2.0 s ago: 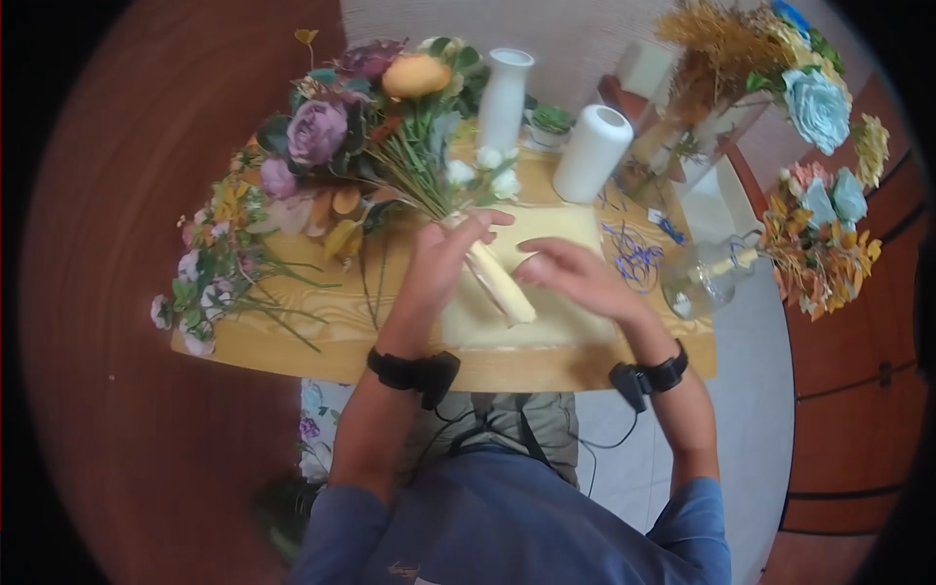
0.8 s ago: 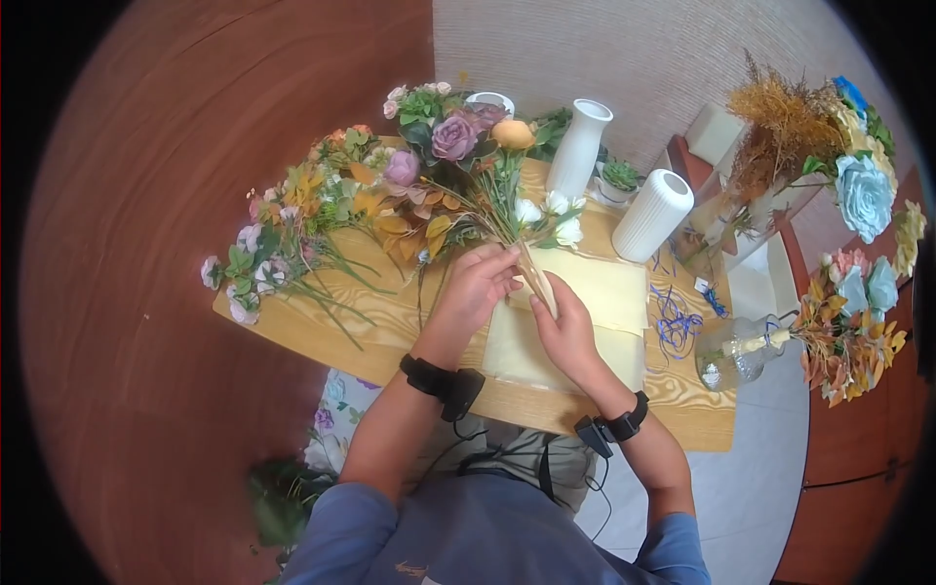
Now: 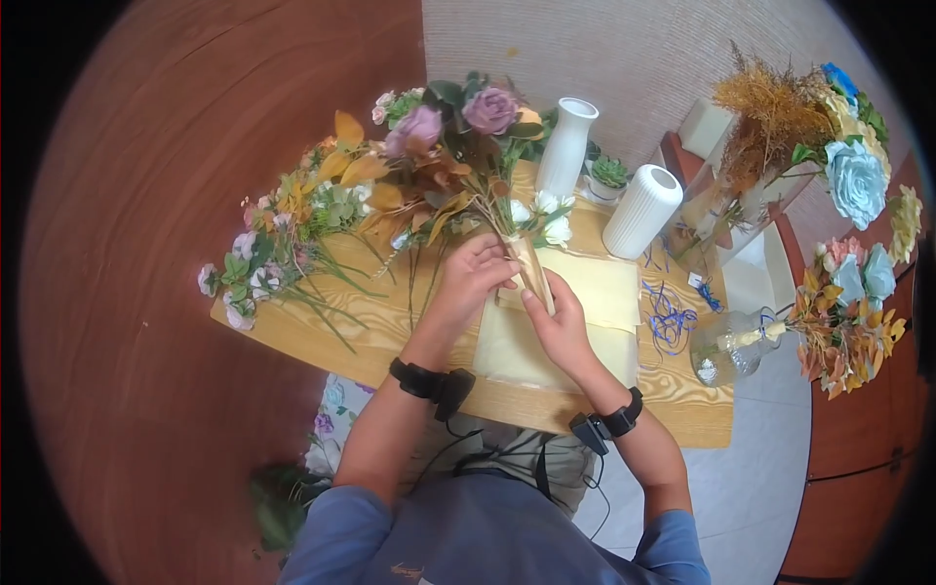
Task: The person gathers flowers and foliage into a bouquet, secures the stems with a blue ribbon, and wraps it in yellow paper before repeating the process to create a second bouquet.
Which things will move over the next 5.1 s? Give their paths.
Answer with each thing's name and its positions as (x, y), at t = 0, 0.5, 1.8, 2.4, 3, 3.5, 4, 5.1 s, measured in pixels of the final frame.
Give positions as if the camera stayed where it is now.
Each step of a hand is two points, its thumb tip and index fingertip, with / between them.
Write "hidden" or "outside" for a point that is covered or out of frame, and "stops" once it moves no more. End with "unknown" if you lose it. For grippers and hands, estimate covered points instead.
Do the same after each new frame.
mixed artificial flower bouquet: (446, 161) (444, 168) (416, 167) (408, 177) (428, 160) (419, 163) (417, 169) (413, 182)
yellow wrapping paper sheet: (532, 275) (527, 277) (505, 299) (537, 284) (536, 293) (525, 295) (544, 260) (580, 237)
left hand: (513, 260)/(515, 240) (510, 257)/(505, 247) (495, 241)/(494, 238) (479, 233)/(496, 235) (502, 239)/(514, 238) (490, 232)/(503, 231) (494, 239)/(510, 231) (489, 231)/(502, 229)
right hand: (527, 294)/(531, 266) (528, 293)/(523, 282) (532, 306)/(531, 273) (555, 292)/(551, 279) (550, 304)/(545, 293) (555, 322)/(574, 267) (574, 289)/(611, 253) (597, 275)/(586, 272)

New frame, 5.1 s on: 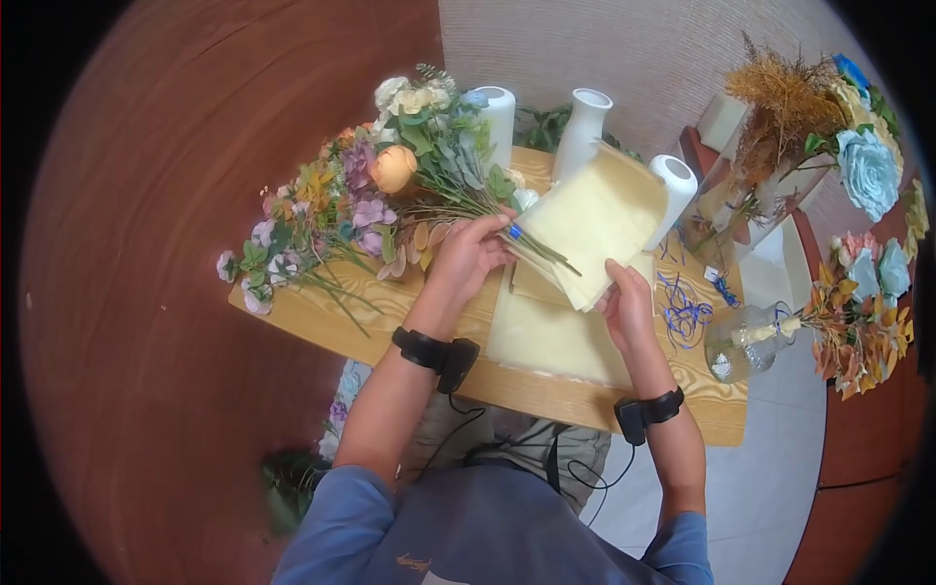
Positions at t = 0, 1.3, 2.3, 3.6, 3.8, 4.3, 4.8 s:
mixed artificial flower bouquet: (427, 168) (407, 139) (409, 148) (438, 190) (441, 192) (430, 197) (425, 196)
yellow wrapping paper sheet: (592, 224) (516, 198) (552, 223) (616, 271) (613, 276) (613, 266) (717, 300)
left hand: (501, 217)/(515, 215) (486, 205)/(468, 200) (465, 222)/(456, 214) (484, 254)/(473, 241) (485, 256)/(474, 246) stops
right hand: (610, 263)/(599, 260) (596, 226)/(595, 215) (643, 249)/(640, 253) (689, 280)/(691, 295) (684, 283)/(687, 298) (695, 286)/(687, 290) (732, 326)/(715, 313)

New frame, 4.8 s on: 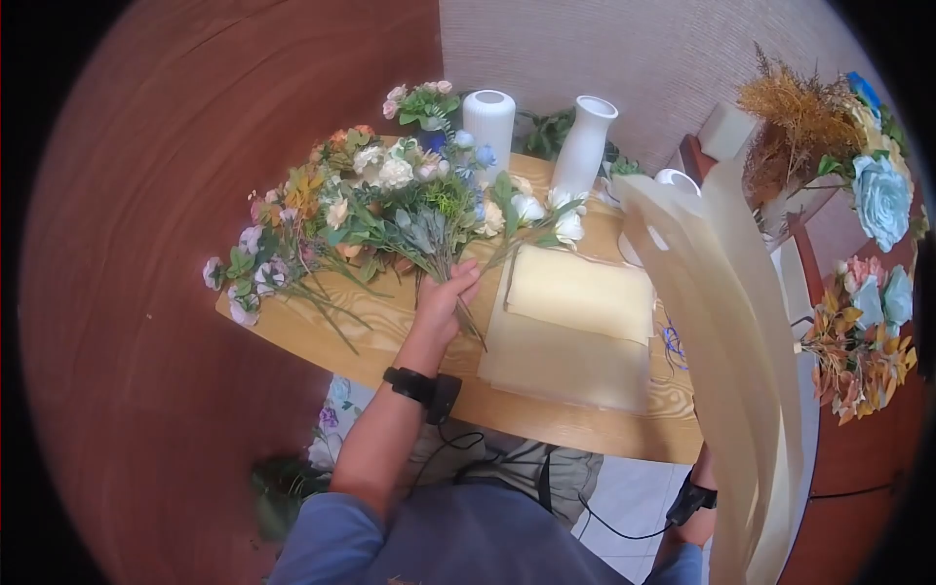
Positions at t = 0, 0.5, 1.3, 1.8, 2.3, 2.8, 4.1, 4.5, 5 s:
mixed artificial flower bouquet: (417, 208) (415, 211) (413, 207) (394, 207) (411, 170) (423, 158) (492, 127) (500, 128) (504, 133)
yellow wrapping paper sheet: (731, 351) (809, 375) (579, 291) (611, 292) stops
blue ribbon: hidden hidden hidden hidden (476, 293) (493, 284) (547, 259) stops
left hand: (473, 272)/(461, 264) (473, 272)/(462, 262) (472, 267)/(460, 263) (471, 265)/(457, 267) (470, 252)/(496, 245) (478, 256)/(499, 251) (532, 262)/(540, 261) stops
right hand: (736, 359)/(720, 345) (744, 363)/(725, 357) (656, 292)/(656, 300) (591, 308)/(594, 302) (480, 324)/(475, 312) (505, 308)/(488, 310) (568, 270)/(544, 293) (569, 272)/(551, 294) (573, 275)/(556, 297)

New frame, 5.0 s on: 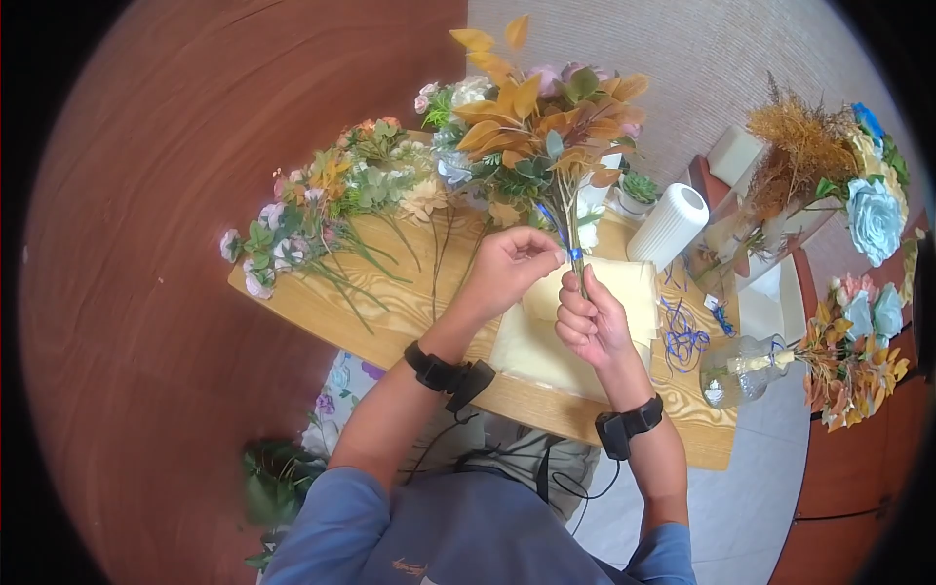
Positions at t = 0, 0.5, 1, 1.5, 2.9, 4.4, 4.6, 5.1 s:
mixed artificial flower bouquet: (541, 135) (545, 143) (548, 150) (539, 140) (555, 149) (556, 144) (552, 143) (554, 154)
left hand: (560, 255)/(561, 253) (554, 242)/(551, 242) (557, 245)/(558, 238) (557, 227)/(573, 231) (573, 233)/(573, 223) (547, 240)/(542, 241) (569, 242)/(566, 246) (569, 233)/(568, 244)

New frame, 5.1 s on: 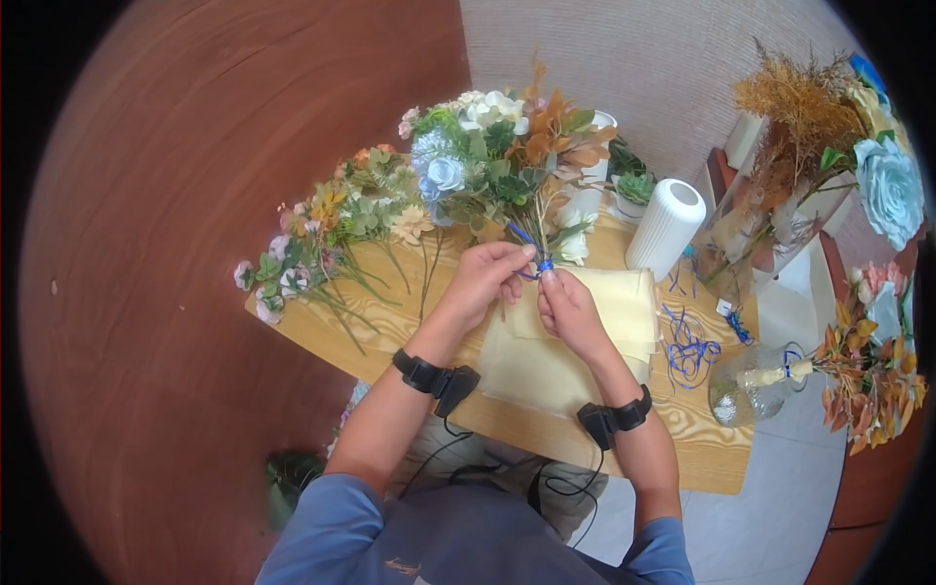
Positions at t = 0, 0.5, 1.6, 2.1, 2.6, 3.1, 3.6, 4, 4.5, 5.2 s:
mixed artificial flower bouquet: (505, 168) (477, 175) (480, 167) (473, 164) (483, 154) (491, 155) (495, 167) (492, 173) (475, 183) (477, 174)
left hand: (527, 249)/(530, 261) (528, 247)/(520, 264) (506, 278)/(503, 283) (494, 259)/(492, 266) (510, 272)/(505, 270) (529, 279)/(532, 271) (518, 272)/(522, 259) (523, 272)/(530, 263) (530, 255)/(541, 232) (514, 275)/(513, 262)
right hand: (548, 272)/(543, 291) (531, 285)/(530, 306) (546, 275)/(539, 296) (545, 278)/(537, 302) (552, 277)/(543, 301) (550, 278)/(541, 300) (544, 275)/(537, 294) (541, 277)/(533, 295) (534, 282)/(526, 298) (547, 276)/(523, 286)

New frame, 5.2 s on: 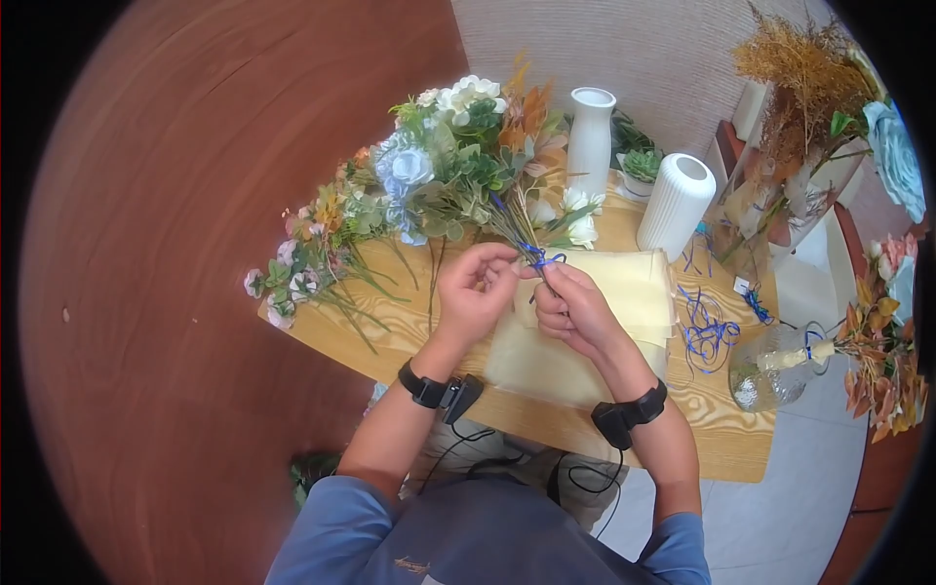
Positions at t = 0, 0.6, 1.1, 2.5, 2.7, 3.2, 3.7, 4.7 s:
mixed artificial flower bouquet: (468, 164) (478, 162) (459, 168) (446, 179) (443, 180) (419, 205) (413, 202) (387, 227)
blue ribbon: (537, 259) (537, 253) (533, 255) (533, 263) (529, 268) (509, 284) (485, 300) (473, 279)
left hand: (515, 265)/(513, 252) (507, 259)/(506, 253) (503, 261)/(504, 267) (515, 256)/(540, 245) (517, 250)/(534, 246) (497, 252)/(511, 251) (477, 268)/(503, 261) (462, 253)/(476, 232)
right hand: (550, 263)/(526, 276) (553, 260)/(537, 271) (550, 263)/(523, 252) (548, 265)/(524, 267) (542, 267)/(518, 268) (519, 287)/(503, 274) (492, 281)/(469, 293) (481, 274)/(477, 264)

